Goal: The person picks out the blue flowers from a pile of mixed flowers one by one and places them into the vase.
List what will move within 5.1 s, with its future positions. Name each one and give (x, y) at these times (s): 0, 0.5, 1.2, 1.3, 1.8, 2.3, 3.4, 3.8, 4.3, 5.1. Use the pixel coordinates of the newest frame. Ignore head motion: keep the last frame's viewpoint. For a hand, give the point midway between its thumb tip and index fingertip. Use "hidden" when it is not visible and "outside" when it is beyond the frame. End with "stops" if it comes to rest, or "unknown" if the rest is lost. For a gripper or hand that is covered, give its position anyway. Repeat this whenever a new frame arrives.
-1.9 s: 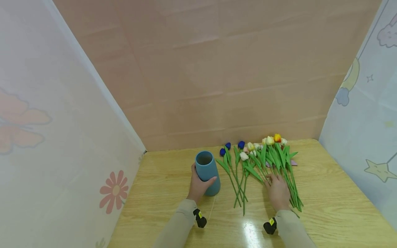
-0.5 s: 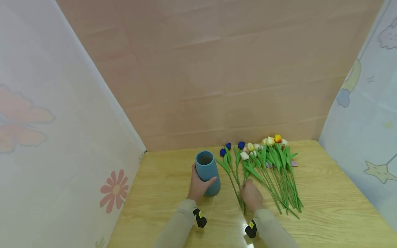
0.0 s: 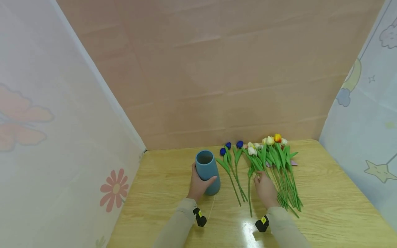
blue tulip: (236, 163) (236, 163) (236, 163) (236, 163) (236, 163) (236, 163) (236, 163) (237, 163) (233, 164) (251, 157)
pale pink tulip: (260, 164) (261, 160) (269, 164) stops
right hand: (261, 176) (265, 171) (276, 175) (277, 176) (281, 182) (280, 177) (241, 184) (243, 182) (237, 177) (247, 166)

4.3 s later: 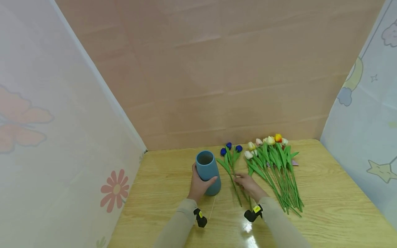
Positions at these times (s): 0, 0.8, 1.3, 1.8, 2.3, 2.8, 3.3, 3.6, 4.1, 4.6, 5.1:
blue tulip: (233, 165) (251, 157) (253, 150) (256, 139) (232, 140) (214, 143) (206, 147) stops
right hand: (238, 177) (247, 166) (251, 153) (257, 138) (233, 141) (219, 146) (212, 148) (221, 149) (237, 169) (240, 180) (240, 180)

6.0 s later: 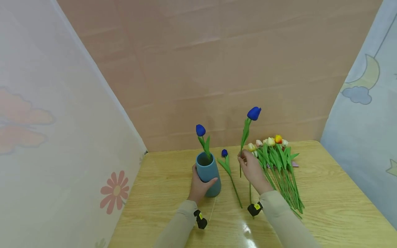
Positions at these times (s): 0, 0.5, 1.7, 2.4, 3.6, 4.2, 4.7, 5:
blue tulip: (243, 143) (252, 139) (221, 141) (219, 141) (222, 142) (215, 145) (213, 148) (209, 150)
right hand: (242, 160) (240, 146) (218, 153) (213, 153) (220, 142) (219, 146) (219, 147) (217, 150)

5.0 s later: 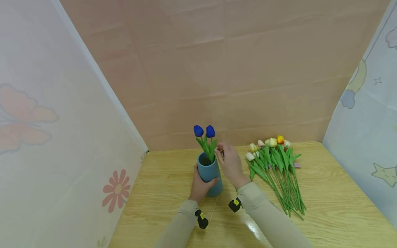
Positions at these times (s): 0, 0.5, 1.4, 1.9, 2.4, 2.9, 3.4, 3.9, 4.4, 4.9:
blue tulip: hidden hidden (231, 173) (232, 174) (235, 168) (235, 151) (244, 138) (244, 139) (233, 140) (222, 142)
right hand: (219, 149) (228, 155) (236, 179) (242, 179) (238, 171) (240, 153) (246, 140) (246, 138) (234, 140) (223, 144)

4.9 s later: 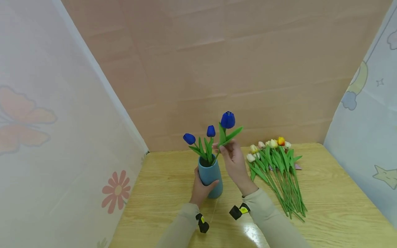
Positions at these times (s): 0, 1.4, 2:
blue tulip: (222, 143) (216, 150) (213, 156)
right hand: (223, 145) (220, 153) unknown

